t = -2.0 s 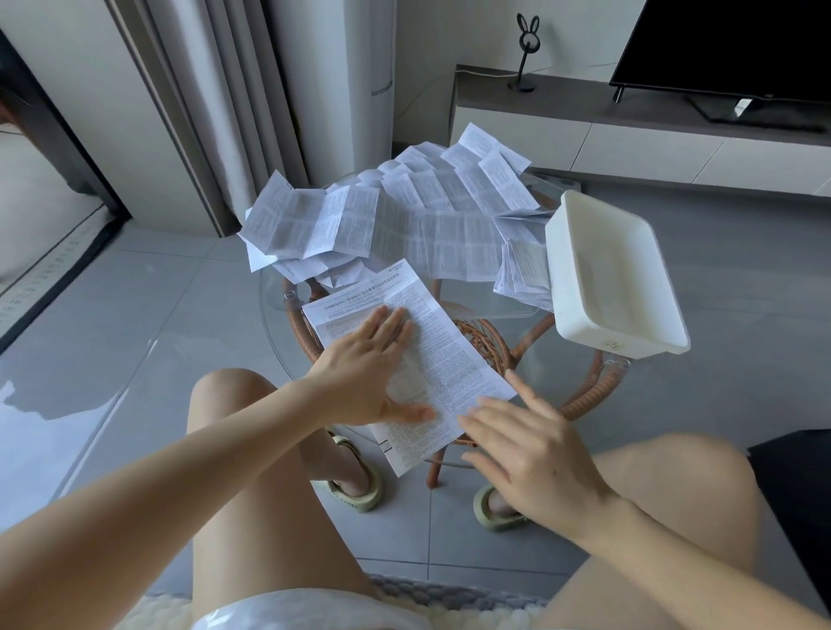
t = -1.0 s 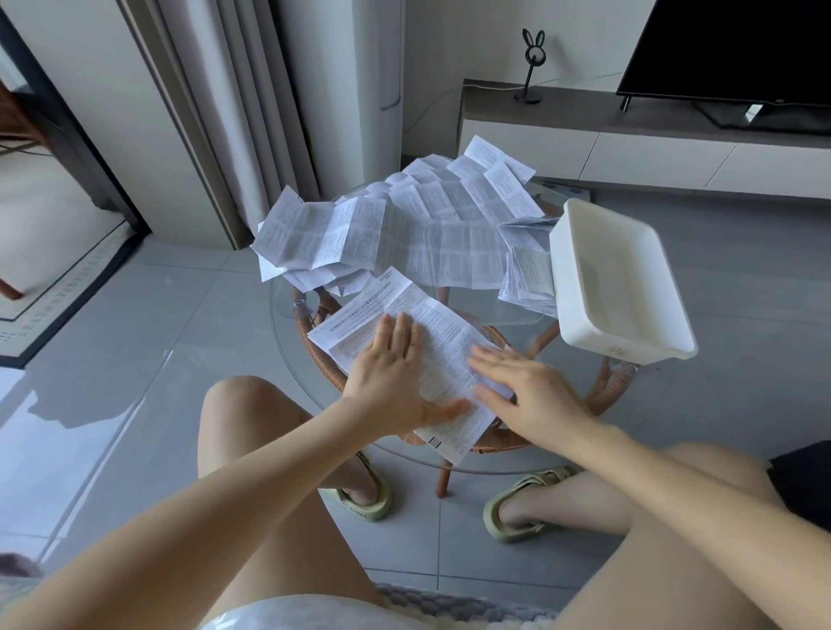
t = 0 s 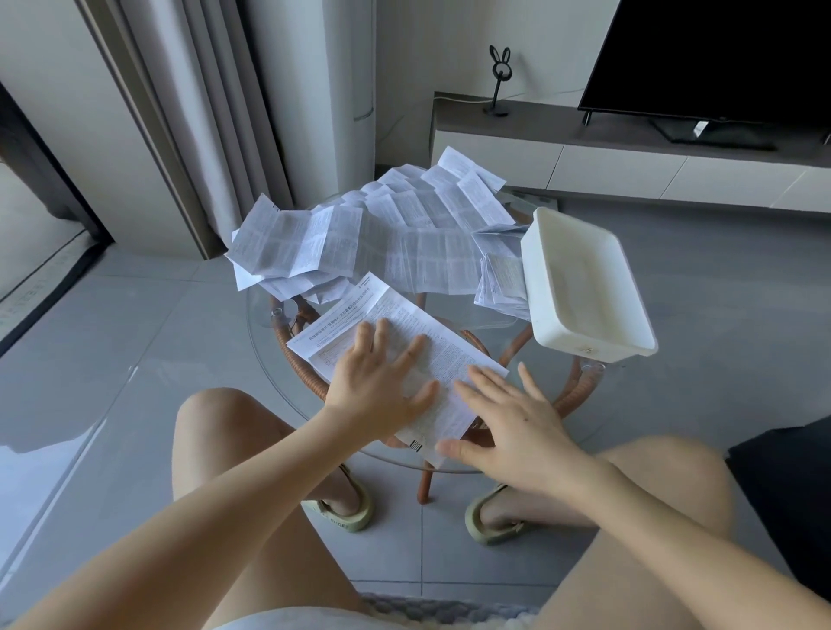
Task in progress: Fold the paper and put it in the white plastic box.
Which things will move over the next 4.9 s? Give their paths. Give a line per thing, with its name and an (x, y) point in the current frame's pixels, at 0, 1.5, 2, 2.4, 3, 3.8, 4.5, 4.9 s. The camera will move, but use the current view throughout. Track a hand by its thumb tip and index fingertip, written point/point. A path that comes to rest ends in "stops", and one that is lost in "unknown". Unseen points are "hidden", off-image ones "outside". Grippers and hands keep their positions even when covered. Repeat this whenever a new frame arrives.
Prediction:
printed paper leaflet: (399, 365) (431, 390) (429, 397) (432, 391) (437, 385) (444, 359) (446, 393) (448, 393)
left hand: (438, 378)/(424, 327) (309, 445)/(377, 417) (343, 347)/(355, 358) (394, 414)/(368, 368) (383, 431)/(366, 405) (391, 395)/(374, 342) (381, 411)/(397, 404) (439, 409)/(446, 383)
right hand: (448, 448)/(452, 365) (471, 363)/(499, 379) (468, 370)/(490, 385) (477, 363)/(506, 381) (470, 412)/(472, 374) (490, 364)/(478, 347) (500, 392)/(525, 404) (499, 392)/(527, 403)

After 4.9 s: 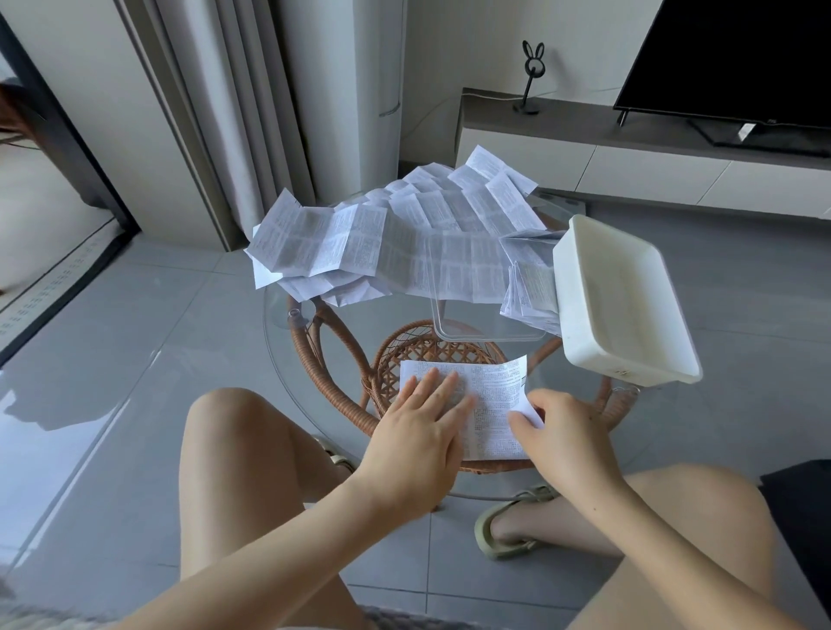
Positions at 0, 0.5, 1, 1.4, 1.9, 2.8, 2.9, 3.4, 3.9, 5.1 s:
printed paper leaflet: (465, 409) (460, 410) (462, 409) (462, 409) (461, 409) (464, 412) (463, 412) (460, 414) (465, 442) (455, 445)
left hand: (455, 426)/(463, 397) (452, 431)/(458, 391) (451, 429)/(455, 391) (452, 427)/(458, 389) (454, 427)/(457, 389) (471, 431)/(461, 387) (474, 442)/(467, 378) (431, 452)/(458, 401) (402, 482)/(438, 447) (414, 456)/(403, 458)
right hand: (520, 411)/(551, 428) (510, 406)/(544, 426) (512, 403)/(546, 420) (517, 401)/(546, 422) (518, 398)/(546, 422) (525, 428)/(534, 391) (493, 434)/(500, 399) (499, 437)/(491, 387) (491, 526)/(505, 478) (496, 449)/(498, 458)

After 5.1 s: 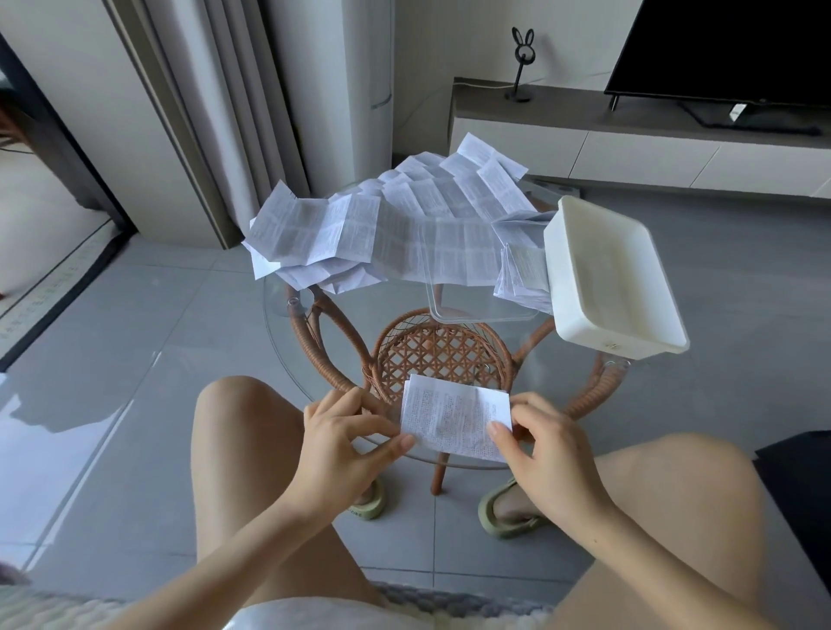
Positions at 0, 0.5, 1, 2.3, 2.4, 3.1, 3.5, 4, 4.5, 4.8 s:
printed paper leaflet: (454, 418) (453, 420) (452, 418) (452, 417) (451, 418) (450, 420) (452, 420) (445, 440) (507, 180) (502, 157)
left hand: (416, 428)/(405, 432) (414, 422)/(398, 439) (397, 413)/(401, 390) (389, 465)/(438, 411) (390, 471)/(439, 411) (408, 435)/(448, 399) (402, 428)/(436, 401) (400, 449)/(428, 419) (486, 190)/(480, 192) (476, 158)/(481, 161)
right hand: (493, 421)/(496, 431) (488, 420)/(517, 440) (491, 416)/(521, 438) (490, 402)/(514, 430) (490, 400)/(513, 429) (477, 428)/(475, 390) (501, 433)/(491, 388) (611, 369)/(631, 327) (585, 341)/(581, 337) (576, 340)/(574, 337)

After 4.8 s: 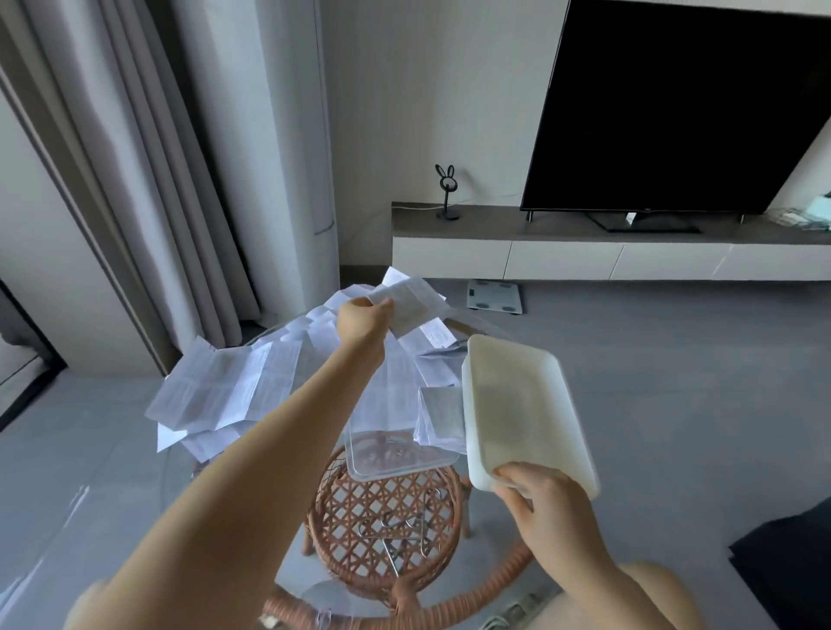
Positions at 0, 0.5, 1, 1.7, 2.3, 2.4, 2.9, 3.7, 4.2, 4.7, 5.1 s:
printed paper leaflet: (409, 305) (436, 365) (433, 369) hidden hidden hidden hidden hidden hidden hidden hidden
printed paper leaflet: (297, 387) (297, 387) (297, 387) (297, 387) (301, 292) (325, 282) (272, 251) (359, 519) (373, 562) (373, 559) (374, 572)
white plastic box: (525, 416) (521, 393) (508, 386) stops
left hand: (386, 307)/(390, 311) (421, 363)/(413, 361) (422, 351)/(415, 371) (213, 459)/(242, 410) (235, 312)/(220, 284) (230, 323)/(206, 295) (211, 343)/(172, 280) (299, 611)/(303, 521) outside/(317, 604) (292, 564)/(308, 509) (289, 586)/(307, 543)
right hand: (497, 489)/(492, 489) (495, 463)/(486, 459) (480, 447)/(476, 438) (351, 433)/(357, 412) (335, 308)/(323, 332) (350, 289)/(352, 315) (299, 268)/(292, 293) (418, 600)/(406, 520) (405, 493)/(397, 495) (393, 494)/(405, 501) (374, 480)/(400, 490)

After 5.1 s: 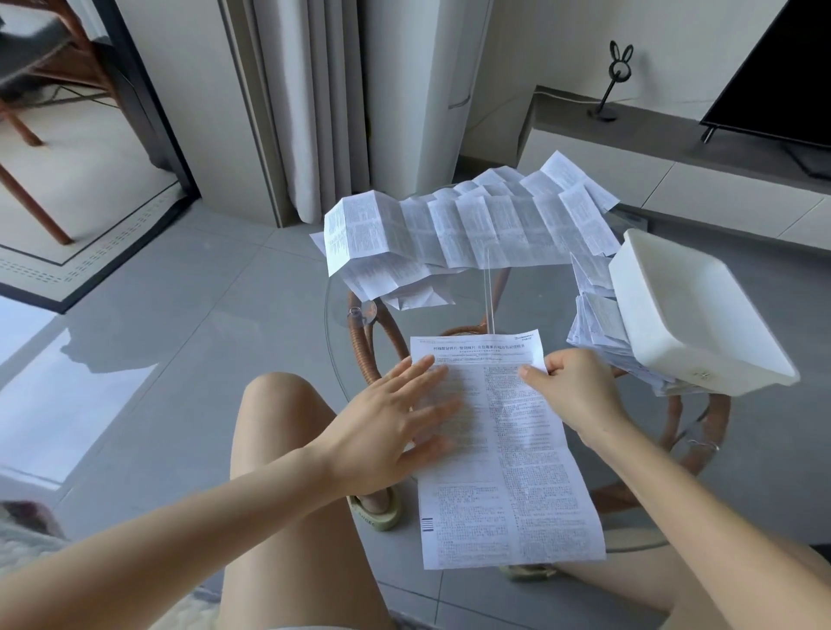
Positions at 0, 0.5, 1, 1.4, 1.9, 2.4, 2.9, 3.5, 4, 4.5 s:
printed paper leaflet: (500, 446) (500, 445) (499, 442) (495, 440) (517, 425) (518, 418) (522, 424) (522, 422) (522, 446) (520, 479)
left hand: (446, 430)/(455, 401) (440, 425)/(451, 390) (438, 427)/(448, 394) (447, 440)/(446, 400) (488, 438)/(449, 426) (553, 503)/(495, 392) (547, 502)/(504, 381) (546, 503)/(511, 385) (527, 533)/(541, 436) (470, 476)/(477, 453)
right hand: (522, 367)/(563, 382) (513, 367)/(562, 377) (514, 365)/(555, 378) (452, 560)/(449, 486) (592, 459)/(562, 461) (522, 506)/(519, 452) (599, 520)/(580, 415) (654, 452)/(610, 412) (603, 536)/(571, 487) (577, 555)/(571, 561)

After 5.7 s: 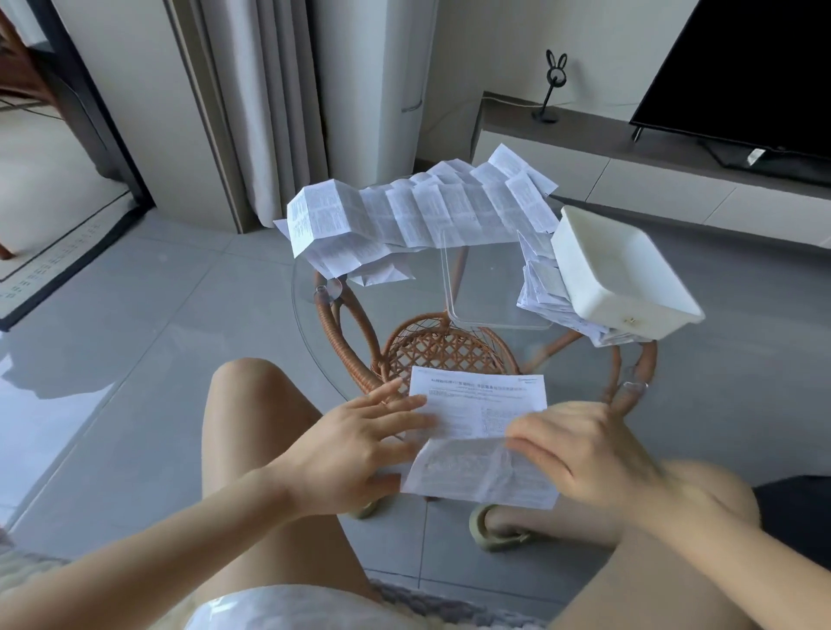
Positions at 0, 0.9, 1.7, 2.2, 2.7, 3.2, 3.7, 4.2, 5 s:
printed paper leaflet: (476, 436) (480, 406) (482, 403) (479, 402) stops
left hand: (408, 467)/(423, 456) (419, 444)/(431, 433) (424, 388)/(431, 386) (468, 411)/(461, 388) (472, 405)/(466, 372) (470, 431)/(461, 399) (472, 431)/(459, 401) (480, 430)/(477, 376) (383, 447)/(438, 417)
right hand: (507, 429)/(516, 435) (539, 417)/(509, 410) (512, 391)/(544, 412) (506, 390)/(543, 410) (506, 389)/(548, 401) (506, 387)/(547, 402) (490, 426)/(536, 375) (543, 440)/(546, 398) (561, 442)/(542, 404)

